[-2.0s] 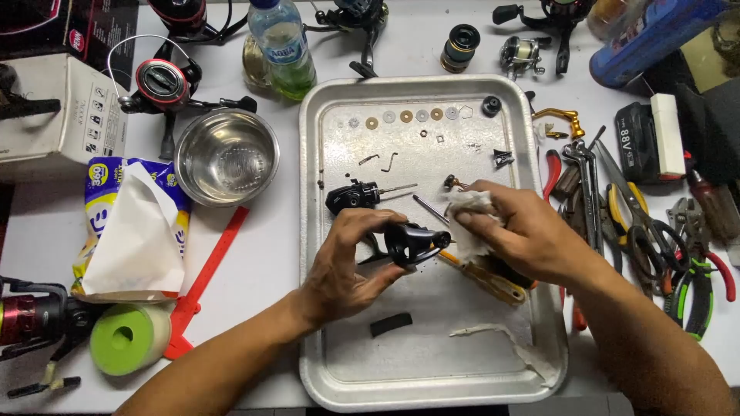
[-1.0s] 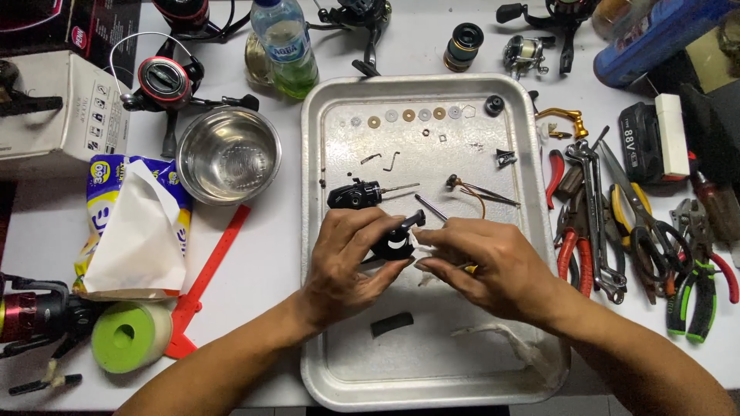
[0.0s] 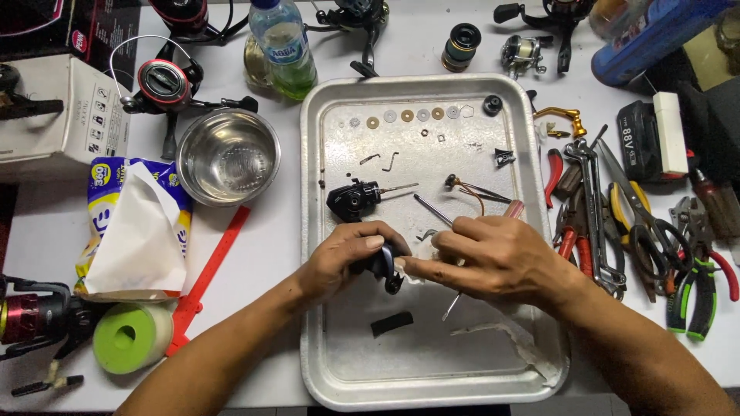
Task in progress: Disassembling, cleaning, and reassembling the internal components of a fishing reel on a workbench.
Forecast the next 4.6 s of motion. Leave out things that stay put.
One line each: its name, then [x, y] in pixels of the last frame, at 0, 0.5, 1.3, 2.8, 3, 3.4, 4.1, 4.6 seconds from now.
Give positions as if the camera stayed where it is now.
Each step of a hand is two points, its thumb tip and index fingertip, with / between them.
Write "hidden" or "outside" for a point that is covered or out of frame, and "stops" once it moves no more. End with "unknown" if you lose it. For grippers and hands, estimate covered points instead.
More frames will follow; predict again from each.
black fishing reel rotor: [383, 265] [369, 268] [393, 293] [390, 261] [383, 259] [388, 251] [394, 239] [384, 216]
crumpled white tissue wad: [421, 261] [412, 265] [417, 299] [430, 266] [429, 278] [431, 274] [439, 259] [438, 231]
white cotton swab: [452, 305] [476, 290] hidden hidden hidden hidden hidden hidden
left hand: [381, 235]/[411, 243] [367, 244]/[397, 230] [407, 282]/[420, 253] [372, 245]/[411, 212] [365, 238]/[406, 215] [371, 241]/[404, 211] [398, 257]/[409, 209] [389, 239]/[382, 188]
right hand: [439, 251]/[410, 260] [425, 272]/[410, 263] [411, 297]/[418, 292] [421, 255]/[412, 246] [424, 265]/[411, 258] [417, 272]/[413, 257] [426, 254]/[425, 243] [449, 229]/[444, 215]

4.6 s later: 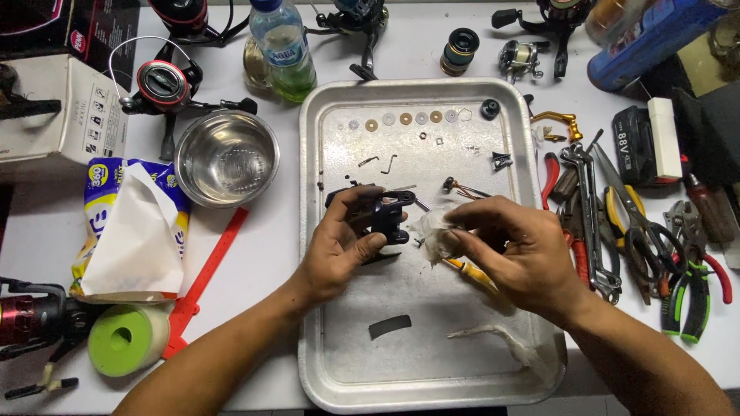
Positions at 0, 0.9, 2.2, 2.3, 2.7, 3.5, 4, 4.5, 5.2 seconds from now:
black fishing reel rotor: [383, 220] [395, 226] [388, 230] [387, 231] [387, 234] [382, 248] [395, 274] [393, 279] [377, 248]
crumpled white tissue wad: [437, 235] [421, 229] [411, 225] [413, 224] [407, 225] [411, 249] [417, 257] [416, 283] [405, 244]
white cotton swab: hidden [424, 310] [441, 292] [446, 289] [454, 277] hidden hidden hidden [436, 312]
left hand: [388, 242]/[382, 191] [398, 252]/[394, 205] [386, 254]/[371, 212] [390, 260]/[368, 217] [403, 272]/[366, 233] [409, 283]/[394, 201] [419, 302]/[413, 235] [416, 307]/[407, 239] [399, 284]/[390, 202]
right hand: [448, 233]/[443, 219] [421, 259]/[407, 246] [425, 241]/[416, 239] [424, 241]/[414, 242] [418, 241]/[408, 240] [417, 251]/[414, 239] [414, 259]/[425, 270] [416, 284]/[432, 296] [423, 252]/[410, 248]

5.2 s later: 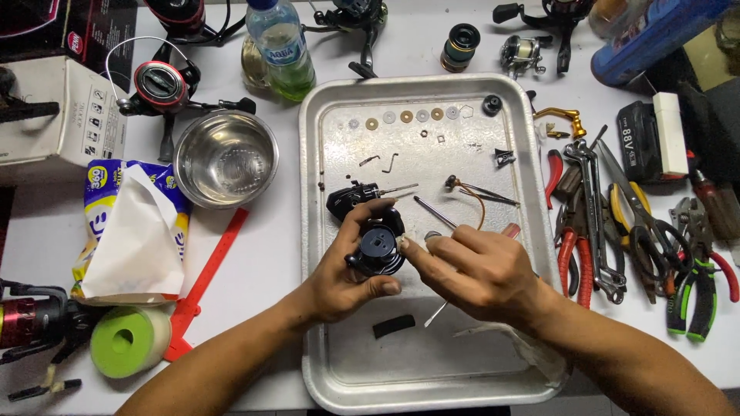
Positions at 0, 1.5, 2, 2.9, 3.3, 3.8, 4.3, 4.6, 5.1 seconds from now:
black fishing reel rotor: [377, 248] [386, 252] [387, 254] [387, 250] [392, 258] [389, 255] [388, 256] [392, 254] [384, 247]
crumpled white tissue wad: [405, 244] [414, 260] [412, 270] [408, 295] [416, 274] [413, 271] [412, 270] [414, 268] [440, 241]
white cotton swab: [437, 313] [451, 304] [450, 305] [474, 302] [460, 294] [460, 272] [452, 291] [447, 300] [447, 304]
left hand: [400, 284]/[389, 201] [385, 272]/[398, 203] [392, 285]/[389, 201] [388, 286]/[388, 197] [397, 303]/[395, 206] [399, 302]/[392, 201] [400, 305]/[397, 204] [400, 303]/[399, 203] [376, 280]/[386, 190]
right hand: [424, 252]/[410, 249] [422, 260]/[413, 260] [419, 259]/[407, 267] [419, 275]/[412, 282] [423, 257]/[413, 267] [417, 257]/[413, 258] [420, 250]/[410, 260] [429, 249]/[416, 260] [452, 231]/[447, 228]

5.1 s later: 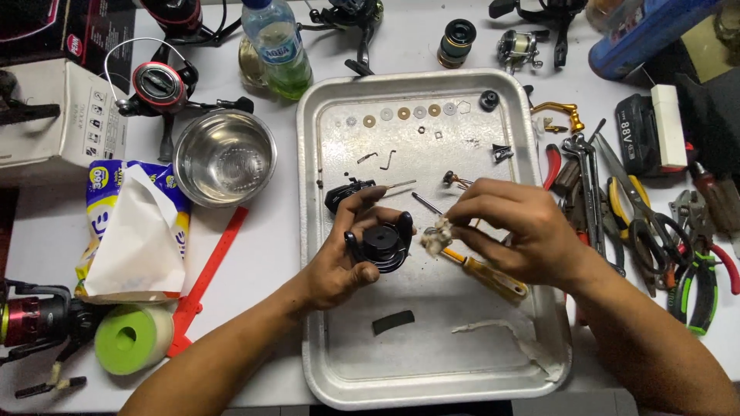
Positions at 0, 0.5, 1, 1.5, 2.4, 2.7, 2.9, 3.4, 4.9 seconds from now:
black fishing reel rotor: [380, 244] [385, 246] [390, 255] [385, 252] [377, 246] [378, 243] [378, 243] [376, 240] [376, 233]
crumpled white tissue wad: [436, 237] [410, 253] [436, 240] [413, 253] [410, 254] [411, 247] [412, 240] [409, 243] [436, 210]
white cotton swab: [443, 300] [443, 304] [447, 306] [450, 307] [433, 313] [429, 302] [439, 285] [422, 299] [428, 265]
left hand: [372, 277]/[382, 187] [374, 263]/[386, 193] [387, 295]/[391, 201] [386, 282]/[387, 198] [363, 237]/[383, 198] [374, 240]/[378, 196] [381, 248]/[376, 194] [367, 238]/[374, 191] [375, 240]/[370, 185]
right hand: [447, 228]/[443, 224] [429, 262]/[413, 257] [457, 244]/[447, 233] [425, 256]/[420, 262] [413, 268]/[404, 266] [414, 261]/[402, 258] [413, 252]/[398, 253] [419, 256]/[400, 253] [435, 228]/[423, 224]

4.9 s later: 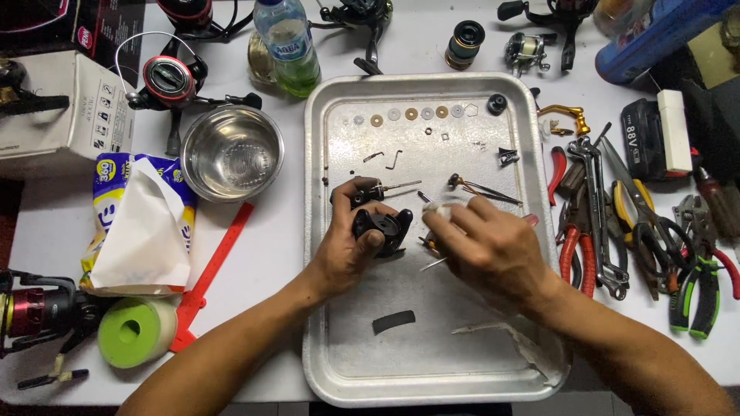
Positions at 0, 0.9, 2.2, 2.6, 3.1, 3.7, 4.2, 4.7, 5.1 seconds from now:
black fishing reel rotor: [383, 230] [379, 242] [379, 235] [388, 250] [390, 257] [395, 255] [397, 257] [401, 263] [397, 253]
crumpled white tissue wad: [443, 209] [411, 249] [407, 264] [455, 219] [452, 221] [455, 217] [433, 237] [424, 241] [414, 233]
white cotton swab: [434, 263] [463, 283] [451, 299] [487, 268] [495, 277] [514, 257] [504, 265] [469, 287] [456, 282]
left hand: [383, 237]/[377, 183] [381, 261]/[407, 204] [373, 257]/[399, 193] [356, 269]/[407, 199] [361, 244]/[407, 206] [381, 290]/[409, 204] [418, 300]/[395, 206] [420, 300]/[408, 207] [421, 290]/[402, 200]
right hand: [441, 227]/[429, 223] [415, 262]/[406, 261] [408, 276]/[396, 279] [457, 229]/[443, 233] [460, 232]/[444, 239] [458, 229]/[447, 222] [439, 256]/[444, 231] [432, 240]/[430, 243] [426, 237]/[412, 229]

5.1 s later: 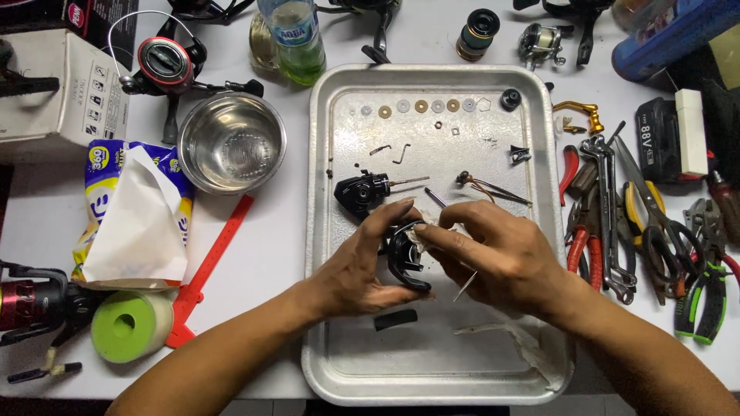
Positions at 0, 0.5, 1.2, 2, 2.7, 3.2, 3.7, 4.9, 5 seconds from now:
black fishing reel rotor: [404, 254] [415, 261] [401, 245] [403, 248] [394, 238] [397, 251] [395, 251] [383, 239] [383, 237]
crumpled white tissue wad: [422, 235] [433, 237] [427, 216] [428, 227] [416, 235] [417, 248] [418, 242] [399, 234] [397, 236]
white cotton swab: [465, 287] [473, 261] [453, 215] [449, 227] [446, 238] hidden hidden [418, 246] [417, 249]
left hand: [427, 292]/[411, 200] [432, 299]/[426, 208] [404, 287]/[403, 219] [423, 299]/[415, 213] [416, 270]/[414, 211] [423, 274]/[416, 224] [416, 261]/[412, 231] [410, 247]/[394, 210] [412, 245]/[395, 207]
right hand: [435, 239]/[421, 230] [440, 232]/[440, 227] [462, 225]/[467, 197] [447, 236]/[437, 213] [463, 251]/[454, 249] [430, 261]/[446, 269] [425, 260]/[445, 269] [435, 253]/[418, 241] [431, 256]/[422, 249]

